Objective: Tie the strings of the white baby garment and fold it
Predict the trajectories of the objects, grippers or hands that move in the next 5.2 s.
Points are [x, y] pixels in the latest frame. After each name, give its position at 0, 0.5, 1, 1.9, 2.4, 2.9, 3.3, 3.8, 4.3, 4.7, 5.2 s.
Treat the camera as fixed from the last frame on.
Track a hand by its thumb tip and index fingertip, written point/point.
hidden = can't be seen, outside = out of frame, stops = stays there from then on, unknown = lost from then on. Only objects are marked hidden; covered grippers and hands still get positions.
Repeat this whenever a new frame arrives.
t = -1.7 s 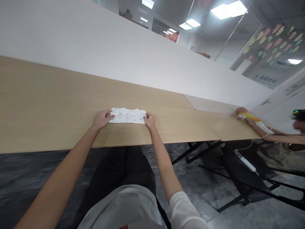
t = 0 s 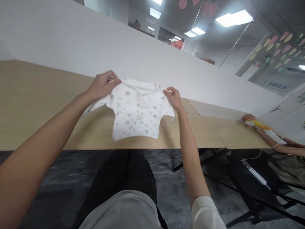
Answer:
white patterned baby garment: [137, 111] [137, 127] [133, 127] stops
left hand: [119, 79]/[116, 80] [115, 113]/[110, 113] [100, 109]/[94, 109] [133, 117]/[134, 116] [133, 116]/[134, 117] [133, 116]/[134, 117] [133, 116]/[134, 117] [134, 118]/[135, 118] [134, 122]/[134, 123] stops
right hand: [163, 89]/[166, 94] [155, 116]/[158, 116] [168, 117]/[168, 117] [137, 116]/[135, 116] [137, 116]/[135, 117] [139, 116]/[136, 114] [138, 116]/[137, 114] [138, 116]/[136, 115] [138, 120]/[136, 121] stops

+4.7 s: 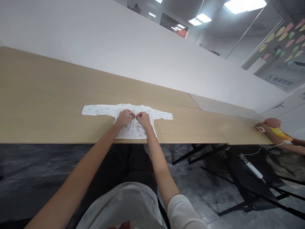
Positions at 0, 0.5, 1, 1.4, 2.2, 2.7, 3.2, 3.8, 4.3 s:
left hand: [134, 116]/[134, 116] [135, 115]/[135, 117] [134, 116]/[136, 117] [133, 120]/[135, 121] [133, 123]/[134, 124] [134, 122]/[134, 123] [132, 122]/[135, 123] [130, 110]/[132, 111] [134, 111]/[134, 110]
right hand: [138, 117]/[136, 117] [138, 116]/[136, 117] [137, 115]/[136, 114] [140, 115]/[138, 114] [137, 124]/[136, 124] [138, 123]/[135, 121] [135, 123]/[135, 120] [141, 109]/[140, 107] [137, 111]/[135, 110]

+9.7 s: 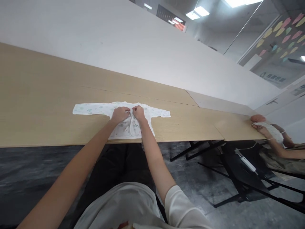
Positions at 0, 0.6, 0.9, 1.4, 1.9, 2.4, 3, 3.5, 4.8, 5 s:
left hand: [128, 112]/[130, 110] [128, 114]/[132, 115] [132, 115]/[133, 116] [133, 115]/[133, 116] [132, 113]/[133, 113] [132, 112]/[132, 112] [131, 114]/[130, 116] [129, 115]/[131, 114] [131, 120]/[132, 122] [132, 122]/[132, 123]
right hand: [135, 110]/[131, 110] [130, 115]/[132, 115] [136, 114]/[134, 113] [136, 114]/[134, 112] [135, 114]/[133, 112] [134, 114]/[132, 112] [135, 115]/[134, 113] [134, 114]/[132, 115] [134, 121]/[133, 121] [134, 121]/[133, 119]

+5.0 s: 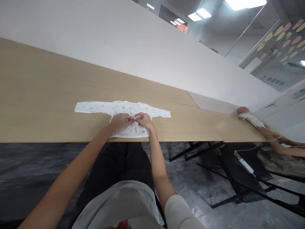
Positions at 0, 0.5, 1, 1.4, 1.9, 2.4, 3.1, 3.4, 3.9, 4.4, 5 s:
right hand: [135, 120]/[134, 118] [135, 120]/[134, 117] [135, 120]/[133, 116] [134, 121]/[132, 118] [134, 122]/[132, 118] [134, 121]/[133, 117] [135, 122]/[134, 119] [135, 122]/[135, 120] [134, 120]/[134, 121] [132, 136]/[131, 134] [134, 133]/[133, 135]

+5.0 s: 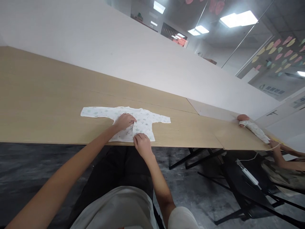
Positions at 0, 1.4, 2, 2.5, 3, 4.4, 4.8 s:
white patterned baby garment: [133, 123] [132, 124] [130, 125] [131, 96] [131, 126] [131, 123] [131, 123]
left hand: [134, 122]/[136, 124] [116, 110]/[116, 107] [111, 105]/[107, 105] [100, 89]/[93, 90] [88, 125]/[89, 125] [80, 121]/[82, 115] [80, 121]/[81, 115]
right hand: [134, 138]/[133, 140] [148, 113]/[148, 113] [152, 115]/[154, 118] [162, 100]/[164, 105] [164, 131]/[163, 133] [170, 122]/[169, 120] [139, 120]/[136, 118]

